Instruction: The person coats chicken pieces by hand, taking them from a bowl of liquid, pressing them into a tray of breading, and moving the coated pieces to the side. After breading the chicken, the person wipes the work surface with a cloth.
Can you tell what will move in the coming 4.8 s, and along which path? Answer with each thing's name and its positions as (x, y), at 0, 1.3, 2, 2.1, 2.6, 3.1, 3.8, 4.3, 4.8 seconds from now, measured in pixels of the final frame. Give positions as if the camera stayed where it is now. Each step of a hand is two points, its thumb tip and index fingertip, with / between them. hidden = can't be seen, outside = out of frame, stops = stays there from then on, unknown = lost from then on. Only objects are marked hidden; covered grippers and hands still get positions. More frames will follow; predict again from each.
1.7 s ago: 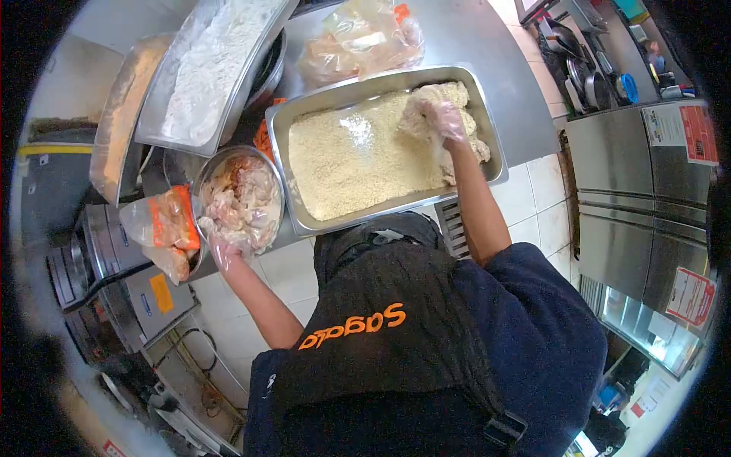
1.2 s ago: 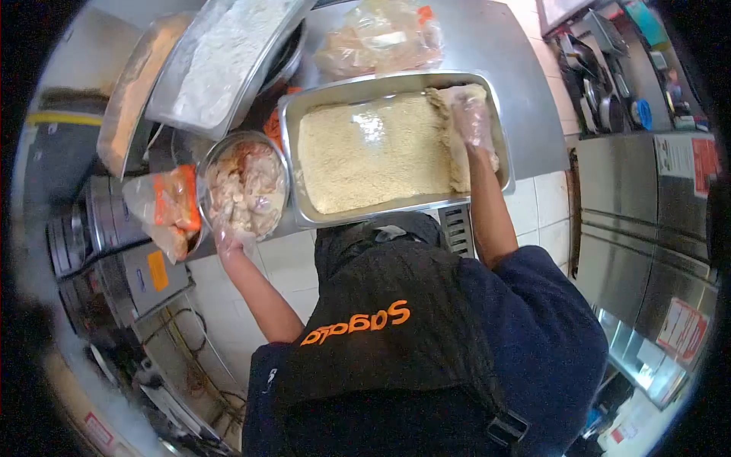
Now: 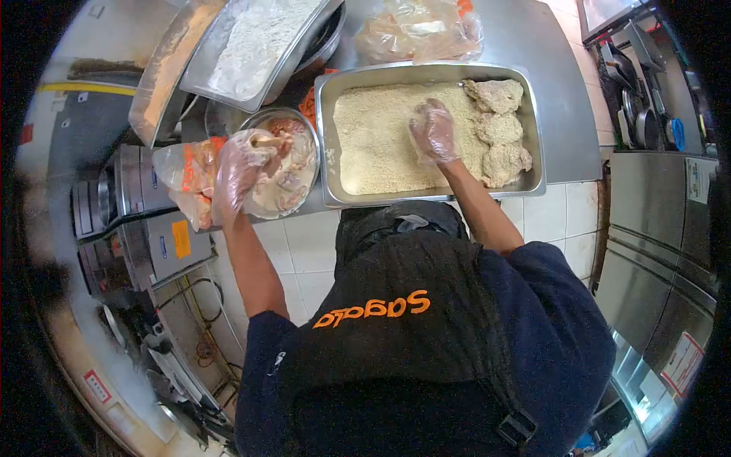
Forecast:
chicken piece: (270, 149) (379, 131) (381, 127) stops
left hand: (272, 151)/(270, 139) (298, 190)/(288, 187) (285, 185)/(279, 169) (284, 181)/(279, 165) (269, 174)/(269, 168) (259, 180)/(256, 169) (251, 175)/(250, 168) (240, 171)/(246, 161) (254, 169)/(261, 169)
right hand: (413, 122)/(419, 110) (404, 148)/(403, 153) (349, 122)/(355, 112) (356, 128)/(361, 116) (363, 125)/(371, 117) (375, 152)/(384, 144) (409, 156)/(418, 148) (352, 155)/(345, 145) (370, 134)/(373, 126)

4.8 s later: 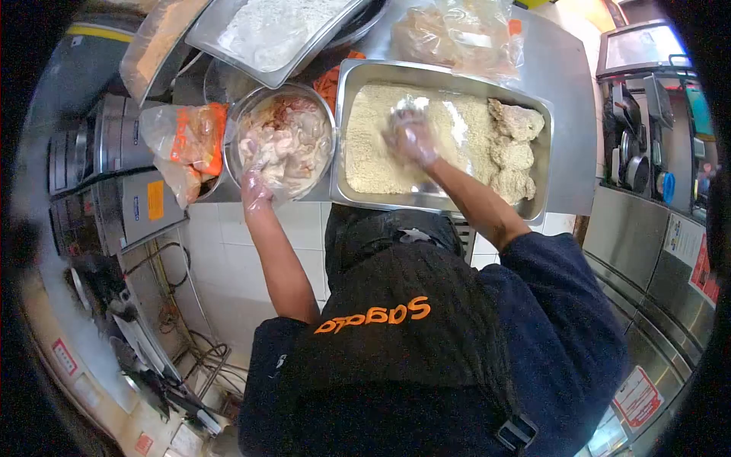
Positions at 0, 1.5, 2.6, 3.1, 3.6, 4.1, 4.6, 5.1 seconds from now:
chicken piece: (402, 123) (421, 141) (423, 130) (439, 135) (503, 147) (525, 159) stops
chicken piece: hidden hidden hidden hidden (276, 147) (272, 154) (263, 152) (396, 135)
left hand: (257, 149)/(264, 148) (251, 147)/(259, 139) (266, 152)/(265, 139) (256, 162)/(252, 150) (261, 149)/(256, 138) (259, 154)/(262, 147) (262, 153)/(258, 142) (385, 157)/(388, 136)
right hand: (387, 131)/(391, 123) (418, 147)/(422, 134) (408, 131)/(419, 125) (432, 125)/(435, 122) (513, 148)/(512, 144) (472, 129)/(482, 123) (381, 148)/(380, 131) (454, 137)/(458, 138)

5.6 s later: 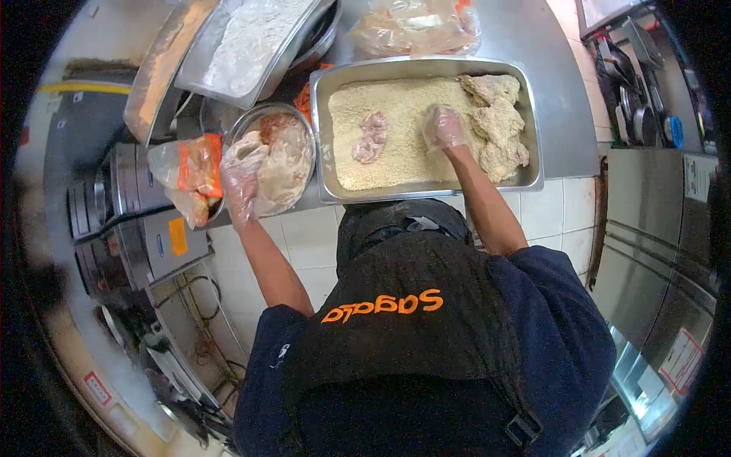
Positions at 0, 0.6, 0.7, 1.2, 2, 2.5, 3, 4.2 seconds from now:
steel tray of breading: (426, 130) (426, 130) (426, 130) (433, 131) (441, 124) stops
left hand: (264, 158)/(259, 144) (290, 180)/(282, 174) (288, 181)/(280, 180) (278, 179)/(271, 174) (273, 177)/(273, 173) (278, 179)/(272, 173) stops
right hand: (428, 118)/(432, 117) (455, 104)/(462, 99) (504, 110)/(513, 109) (535, 136)/(536, 137) (480, 104)/(467, 108) (479, 124)/(492, 121) (485, 138)/(485, 138) (313, 117)/(314, 109)

